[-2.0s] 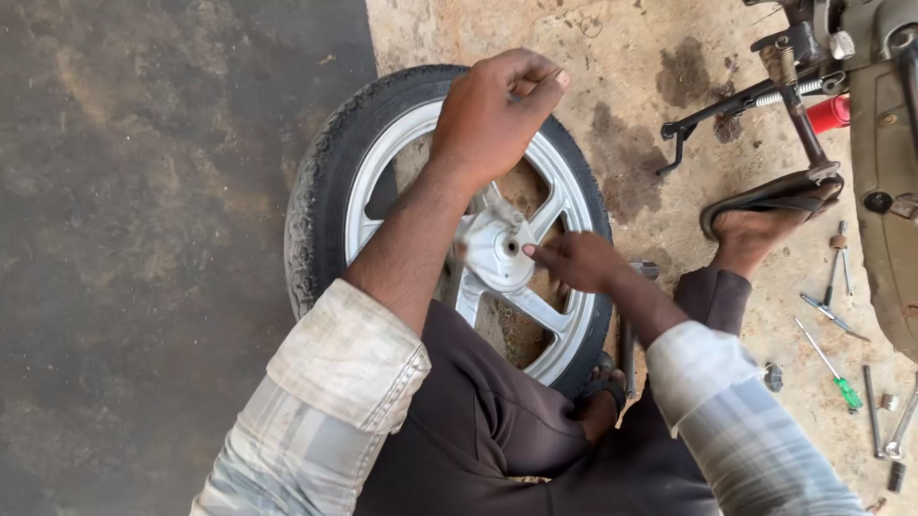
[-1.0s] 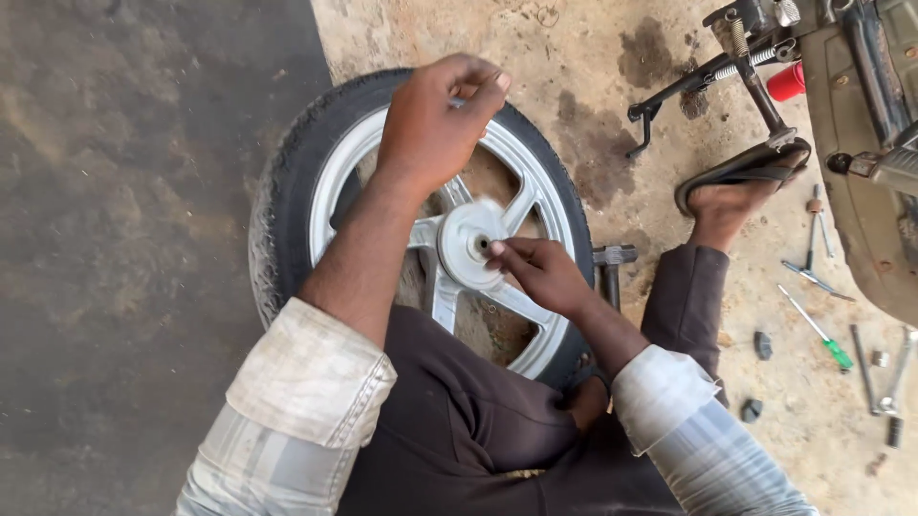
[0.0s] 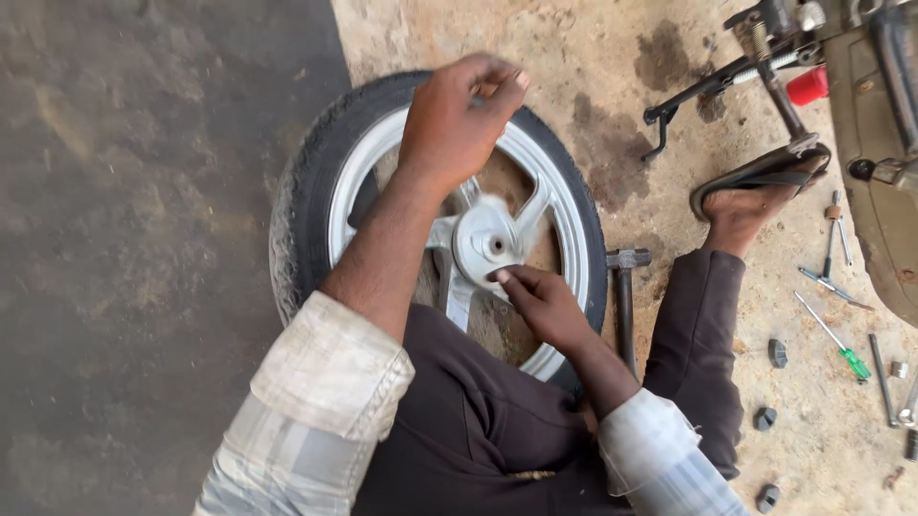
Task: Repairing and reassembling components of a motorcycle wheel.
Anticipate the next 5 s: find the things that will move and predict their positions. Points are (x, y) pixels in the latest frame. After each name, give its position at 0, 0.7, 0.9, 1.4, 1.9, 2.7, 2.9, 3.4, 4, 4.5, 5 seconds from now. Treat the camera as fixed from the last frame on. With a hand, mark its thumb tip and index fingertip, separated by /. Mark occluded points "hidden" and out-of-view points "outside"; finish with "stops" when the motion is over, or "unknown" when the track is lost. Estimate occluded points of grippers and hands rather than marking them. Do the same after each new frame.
right hand: (501, 276)/(494, 282) (507, 306)/(481, 343) (523, 287)/(508, 300) (527, 289)/(524, 319) (523, 283)/(521, 282) (550, 261)/(529, 300) (534, 277)/(536, 279) (530, 242)/(540, 238) (550, 264)/(540, 279) (575, 250)/(550, 324) (545, 244)/(546, 239)

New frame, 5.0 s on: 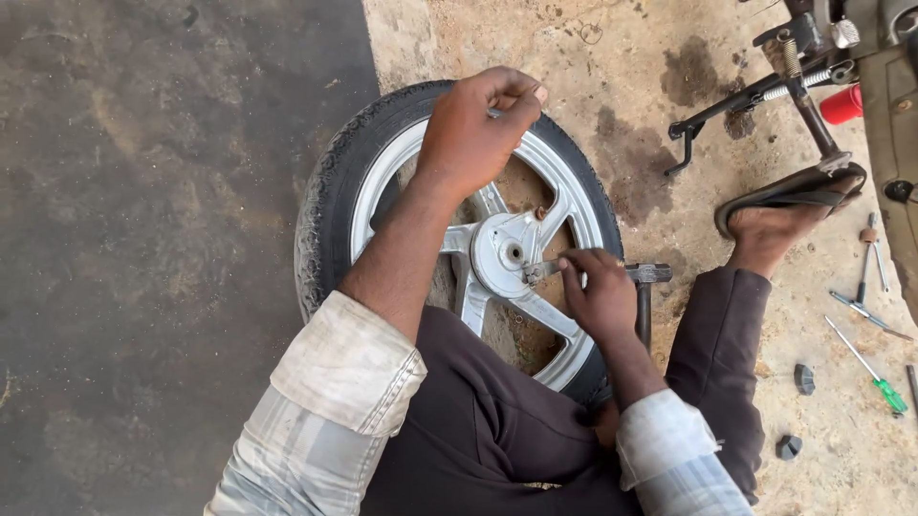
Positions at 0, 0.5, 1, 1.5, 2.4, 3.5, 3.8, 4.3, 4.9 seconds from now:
silver drum brake plate with lever arm: (506, 255) (508, 255) (506, 255) (505, 254) (506, 253) (524, 279) (518, 287) (513, 271) (512, 272)
left hand: (543, 96)/(535, 95) (543, 98)/(535, 95) (544, 96)/(535, 94) (541, 92)/(537, 91) (547, 98)/(538, 94) (590, 142)/(573, 133) (578, 140)/(566, 136) (561, 119)/(553, 112) (559, 123)/(551, 113)
right hand: (562, 261)/(563, 257) (540, 220)/(536, 207) (546, 201)/(560, 214) (555, 287)/(551, 343) (561, 245)/(562, 254) (541, 290)/(539, 275) (575, 297)/(575, 283) (549, 292)/(566, 270) (566, 296)/(564, 281)

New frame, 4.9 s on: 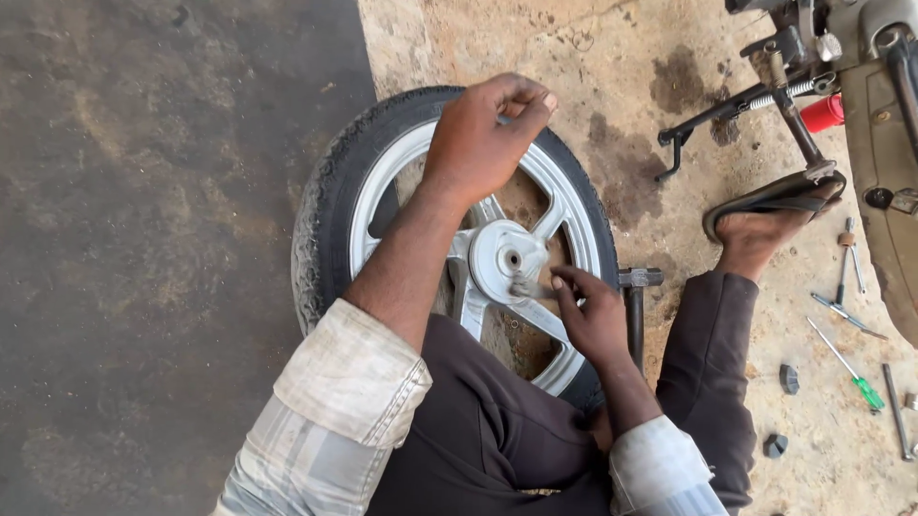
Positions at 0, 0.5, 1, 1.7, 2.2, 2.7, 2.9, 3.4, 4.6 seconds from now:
right hand: (558, 283)/(556, 269) (554, 279)/(549, 294) (553, 289)/(554, 292) (526, 308)/(530, 313) (550, 302)/(556, 287) (545, 305)/(551, 291) (541, 307)/(557, 307) (541, 304)/(558, 301) (559, 297)/(563, 292)

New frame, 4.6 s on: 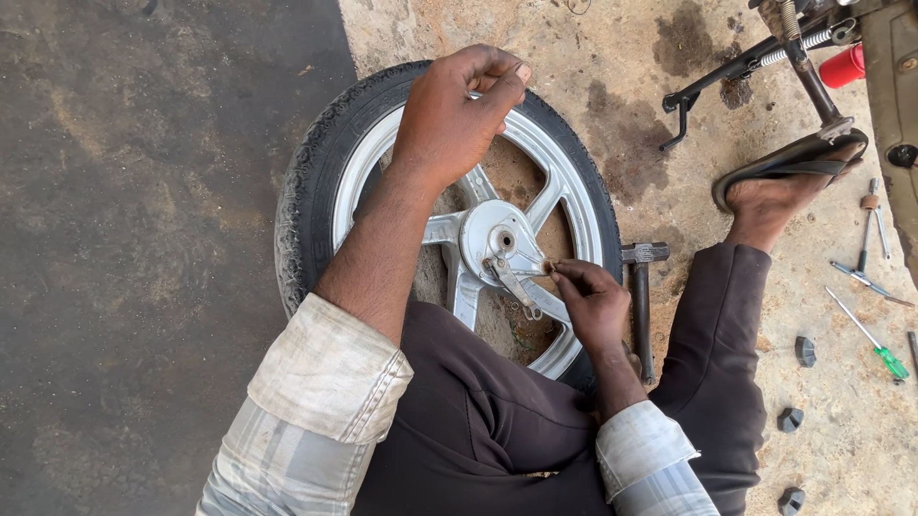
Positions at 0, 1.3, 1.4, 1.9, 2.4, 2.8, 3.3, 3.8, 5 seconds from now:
right hand: (557, 276)/(561, 270) (552, 279)/(550, 259) (558, 279)/(551, 262) (552, 276)/(557, 253) (558, 274)/(556, 262) (524, 246)/(537, 217) (513, 274)/(511, 263) (502, 227)/(503, 196) (521, 296)/(537, 235)

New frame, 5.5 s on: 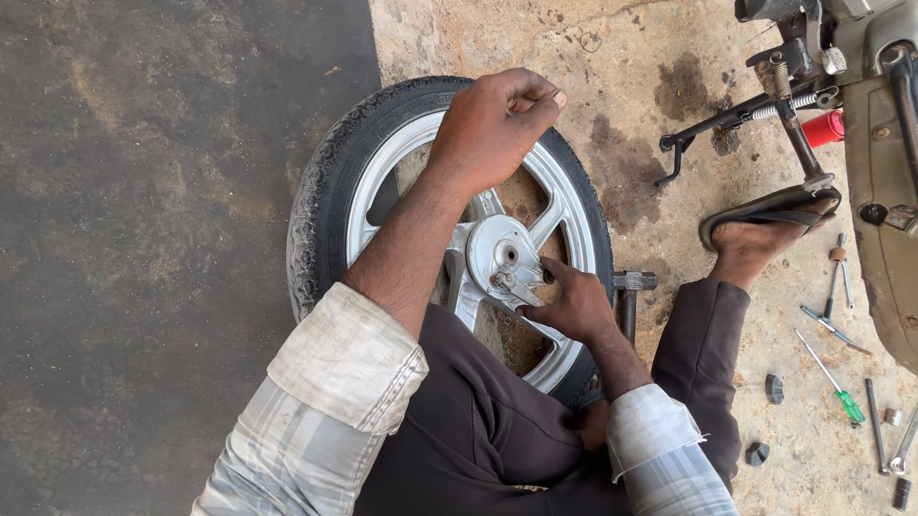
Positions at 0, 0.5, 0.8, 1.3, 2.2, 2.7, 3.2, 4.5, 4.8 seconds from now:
left hand: (559, 102)/(548, 95) (560, 102)/(551, 93) (561, 101)/(554, 92) (561, 101)/(553, 97) (564, 102)/(553, 98) (565, 102)/(556, 97) (564, 104)/(553, 99) (522, 56)/(520, 58) (525, 59)/(524, 61)
right hand: (522, 314)/(542, 256) (505, 319)/(543, 247) (509, 312)/(547, 234) (512, 308)/(545, 240) (512, 309)/(546, 241) (515, 307)/(548, 240) (512, 315)/(551, 231) (513, 315)/(547, 241) (509, 332)/(546, 246)

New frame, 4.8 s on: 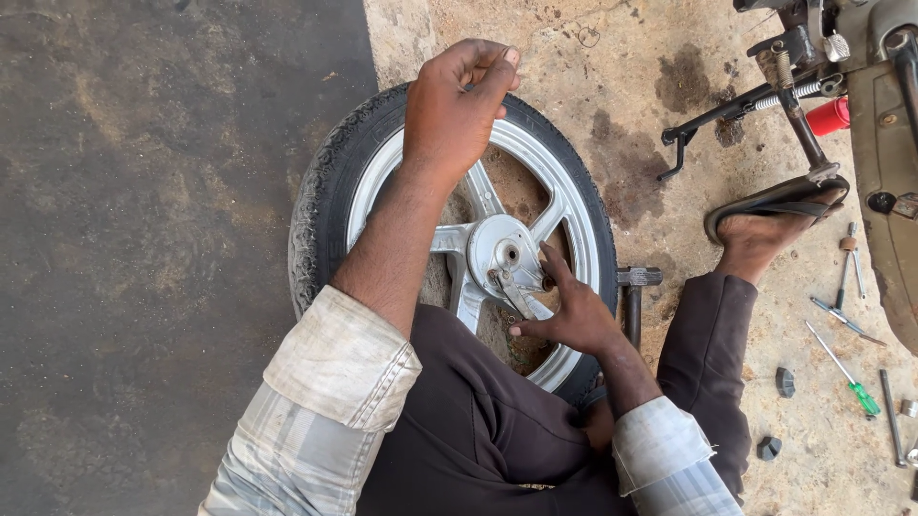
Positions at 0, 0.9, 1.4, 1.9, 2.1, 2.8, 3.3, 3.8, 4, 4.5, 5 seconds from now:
left hand: (511, 58)/(511, 59) (455, 35)/(461, 30) (462, 37)/(466, 45) (388, 120)/(364, 92) (372, 140)/(338, 94) (381, 149)/(332, 109) stops
right hand: (512, 329)/(547, 242) (513, 335)/(562, 257) (511, 323)/(563, 252) (511, 326)/(568, 252) (516, 321)/(573, 253) (523, 324)/(572, 253) (518, 327)/(569, 256) (511, 331)/(569, 258) (517, 323)/(568, 257) (523, 319)/(581, 252) (537, 305)/(552, 216)

